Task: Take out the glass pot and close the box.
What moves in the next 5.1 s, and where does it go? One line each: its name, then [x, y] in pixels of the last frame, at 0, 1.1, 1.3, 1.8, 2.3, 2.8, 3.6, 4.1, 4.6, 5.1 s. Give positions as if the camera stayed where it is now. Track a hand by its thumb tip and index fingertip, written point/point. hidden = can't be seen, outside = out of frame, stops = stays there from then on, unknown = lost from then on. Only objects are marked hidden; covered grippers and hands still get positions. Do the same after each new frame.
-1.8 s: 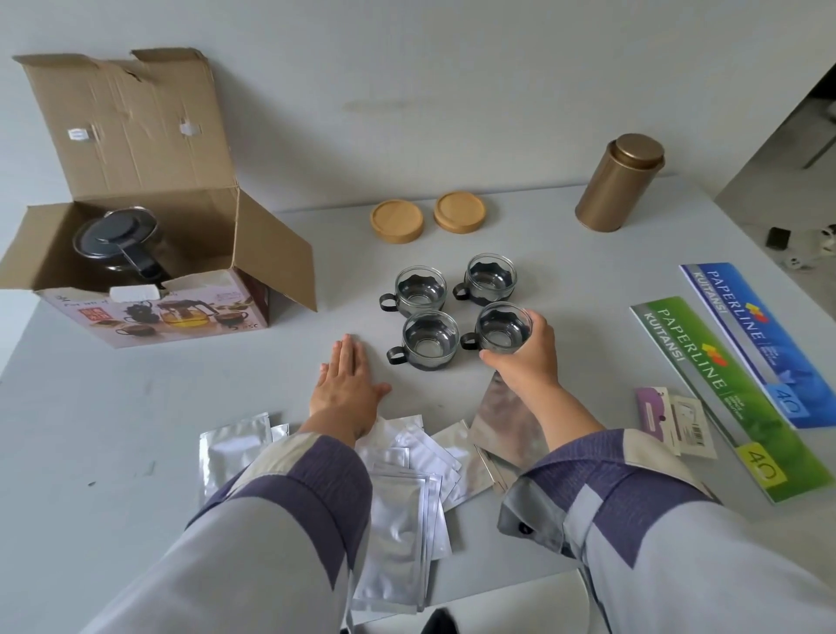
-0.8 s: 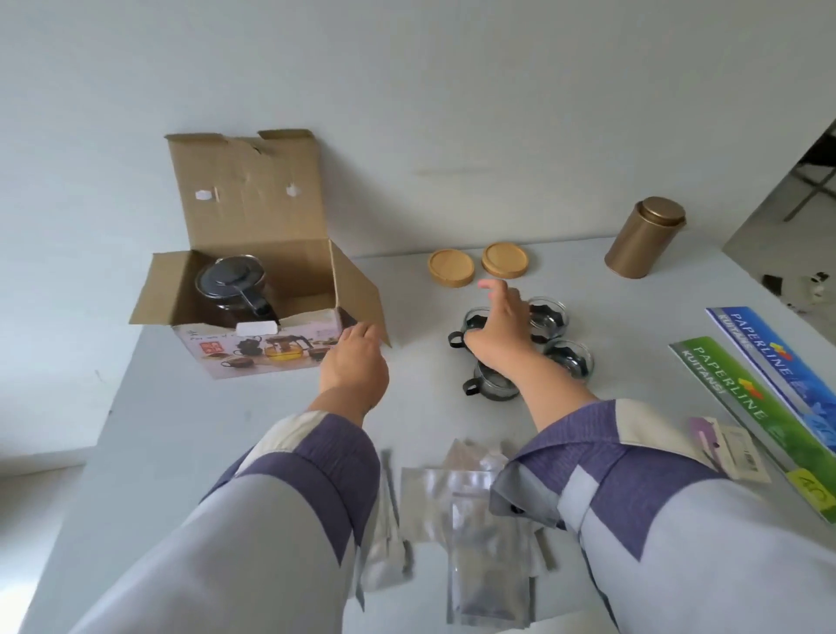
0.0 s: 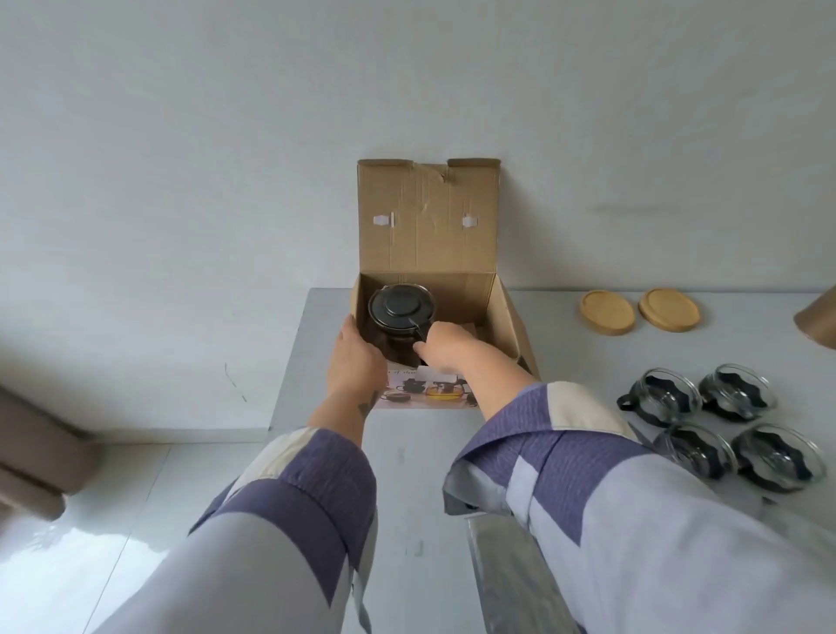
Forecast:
red cardboard box: [428, 327] [399, 332] [399, 332] [399, 330] [399, 332] [379, 343] [344, 351] [343, 352] [351, 349] [354, 344]
glass teapot with black lid: [400, 320] [545, 252] [545, 285] [547, 300] stops
left hand: [362, 348]/[362, 321] [328, 366]/[317, 332] [325, 366]/[315, 333] [322, 365]/[313, 333] [325, 365]/[313, 332] [295, 382]/[287, 346] [262, 387]/[256, 352] [252, 354]/[208, 317] [285, 359]/[263, 329] [285, 353]/[268, 324]
right hand: [416, 343]/[427, 354] [561, 266]/[575, 268] [559, 298]/[571, 303] [555, 316]/[566, 323] [536, 327]/[584, 328] [491, 374]/[486, 391] [419, 323]/[419, 294] [371, 371]/[373, 342] [387, 298]/[410, 275] [407, 240]/[441, 221]

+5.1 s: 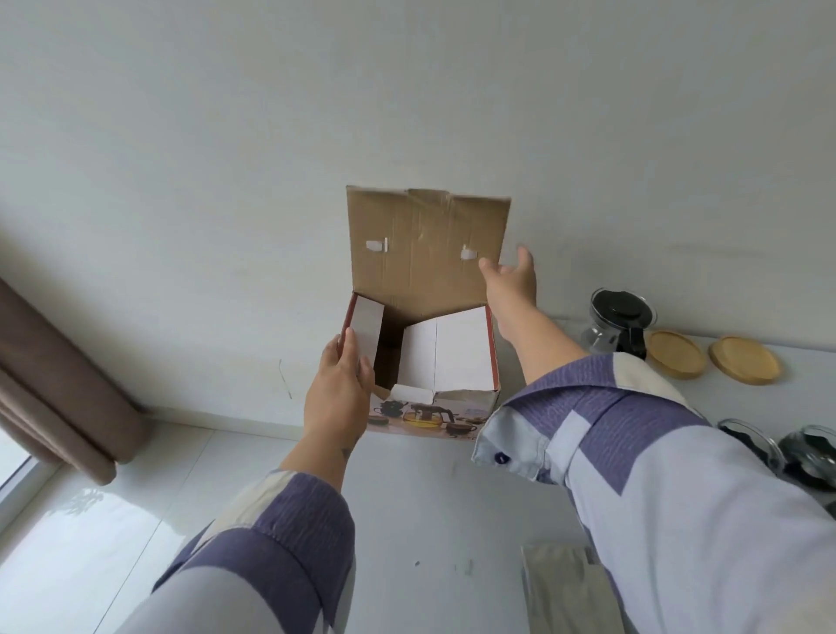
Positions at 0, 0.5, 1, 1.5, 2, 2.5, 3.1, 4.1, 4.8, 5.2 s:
red cardboard box: [421, 353] [422, 356] [422, 358] [421, 356] [422, 357] [422, 358] [422, 357] [423, 352] [438, 313] [436, 311]
left hand: [361, 353]/[346, 324] [344, 336]/[328, 301] [347, 346]/[356, 314] [342, 352]/[362, 324] [353, 345]/[364, 327] [349, 353]/[360, 336] [399, 375]/[366, 344] [413, 364]/[364, 342] [412, 316]/[375, 303] [413, 313]/[372, 304]
right hand: [486, 259]/[519, 244] [510, 323]/[486, 297] [503, 361]/[482, 338] [496, 372]/[479, 351] [499, 373]/[481, 354] [500, 372]/[482, 356] [483, 386]/[474, 367] [439, 372]/[457, 367] [485, 334]/[493, 301] [485, 330]/[495, 295]

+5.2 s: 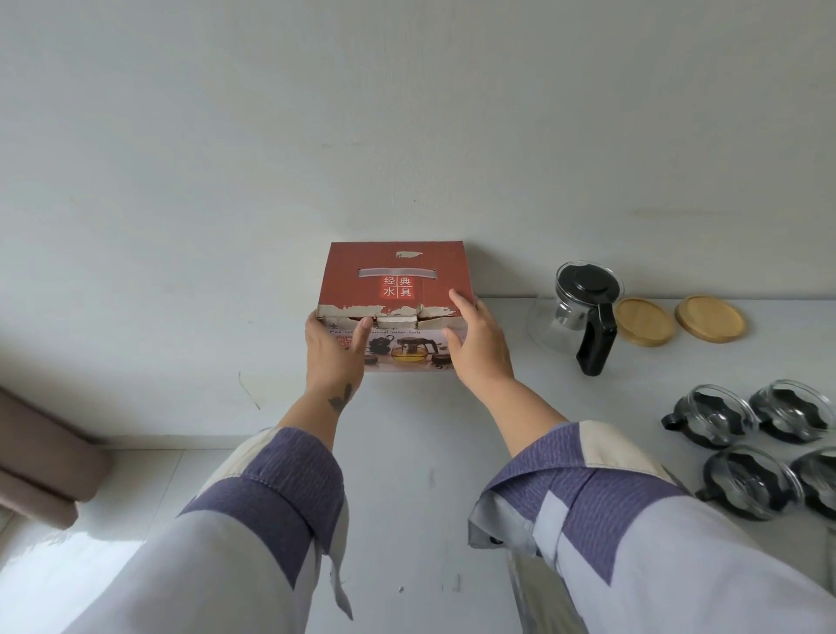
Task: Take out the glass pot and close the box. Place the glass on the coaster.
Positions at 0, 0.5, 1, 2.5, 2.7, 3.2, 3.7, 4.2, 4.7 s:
round wooden coaster: [644, 320] [644, 320] [644, 320] [644, 320] [654, 312] [676, 349] [677, 357] [683, 363] [683, 363]
left hand: [368, 316]/[322, 309] [446, 336]/[431, 294] [428, 342]/[422, 310] [611, 409]/[568, 370] [612, 409]/[568, 371] [610, 411]/[567, 372] [609, 411]/[566, 372] [613, 413]/[567, 374] [646, 434]/[614, 387]
right hand: [448, 325]/[455, 284] [545, 368]/[540, 337] [554, 370]/[546, 343] [626, 328]/[662, 297] [638, 325]/[667, 289] [672, 372]/[674, 348] [675, 380]/[677, 354] [708, 362]/[692, 348] [737, 487]/[786, 422]

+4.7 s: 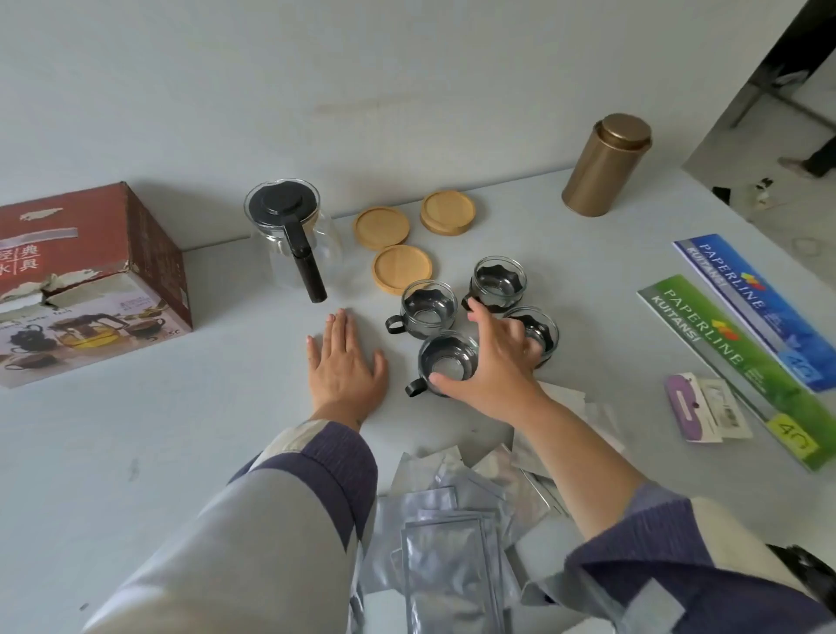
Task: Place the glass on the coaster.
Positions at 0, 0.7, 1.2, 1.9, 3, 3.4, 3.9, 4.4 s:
glass cup with black handle: [448, 362] [446, 364] [432, 257] [383, 217] stops
glass cup with black handle: [427, 309] [427, 309] [427, 309] [427, 309] [427, 309] [428, 310] [414, 267] [403, 258]
right hand: [427, 374]/[469, 299] [426, 401]/[460, 334] [408, 287]/[442, 236] [367, 239]/[391, 206] [409, 326]/[464, 285] [402, 328]/[456, 298] [387, 284]/[436, 252] [380, 274]/[425, 247]

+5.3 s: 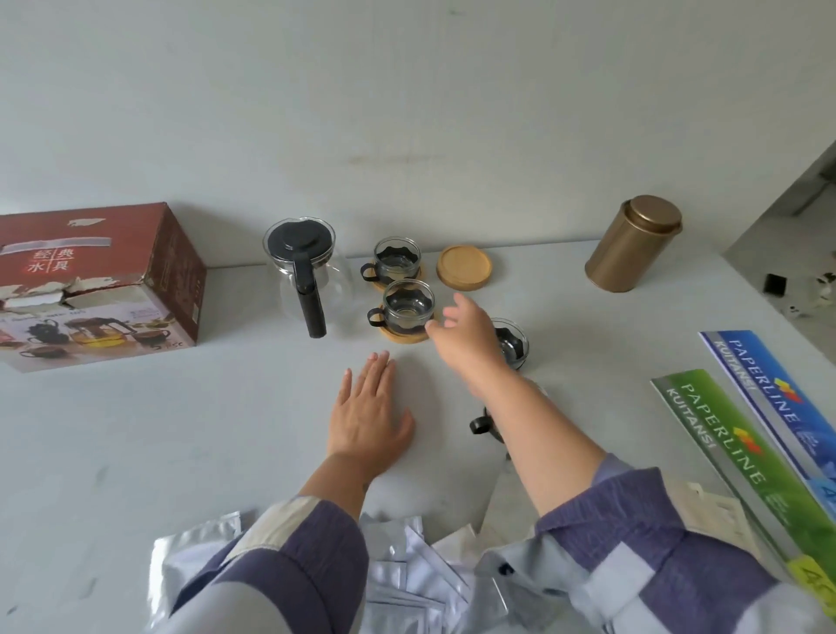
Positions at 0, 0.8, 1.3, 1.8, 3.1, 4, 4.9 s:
glass cup with black handle: [503, 421] [503, 421] [503, 421] [503, 421] [503, 421] [553, 303] [473, 251]
round wooden coaster: [464, 265] [463, 260] [474, 260] [492, 304] [487, 312] stops
left hand: [409, 398]/[390, 347] [457, 392]/[436, 348] [458, 391]/[435, 349] [457, 390]/[434, 349] [457, 394]/[432, 349] [475, 388]/[452, 344] [475, 389]/[451, 345]
right hand: [433, 320]/[456, 293] [445, 279]/[483, 251] [462, 282]/[490, 243] [495, 329]/[497, 284] [515, 462]/[539, 384] [535, 326]/[564, 289] [467, 271]/[500, 238]

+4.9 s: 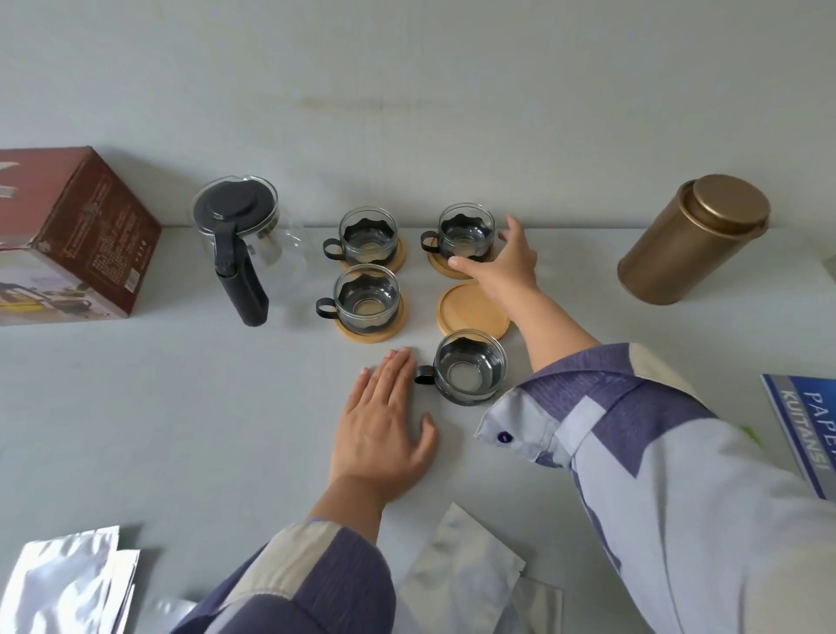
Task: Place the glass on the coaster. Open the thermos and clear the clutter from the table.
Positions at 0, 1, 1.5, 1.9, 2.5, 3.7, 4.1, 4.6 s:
glass cup with black handle: [469, 366] [472, 365] [482, 294] [478, 301] stops
bronze canister lid: [729, 203] [729, 203] [729, 203] [729, 203] [729, 203] [710, 187] [775, 143] [652, 273]
bronze metal canister: [683, 247] [683, 247] [683, 247] [683, 247] [683, 247] [686, 248] [674, 235] [621, 237]
left hand: [430, 414]/[412, 353] [430, 414]/[412, 349] [431, 416]/[410, 351] [432, 416]/[412, 349] [512, 415]/[505, 373] [719, 266]/[661, 208] [699, 259]/[647, 206] [652, 257]/[591, 214]
right hand: [453, 258]/[506, 218] [446, 396]/[493, 348] [455, 317]/[501, 278] [454, 329]/[501, 285] [639, 320]/[637, 305] [705, 181]/[706, 168] [777, 130]/[783, 113] [653, 276]/[670, 240]

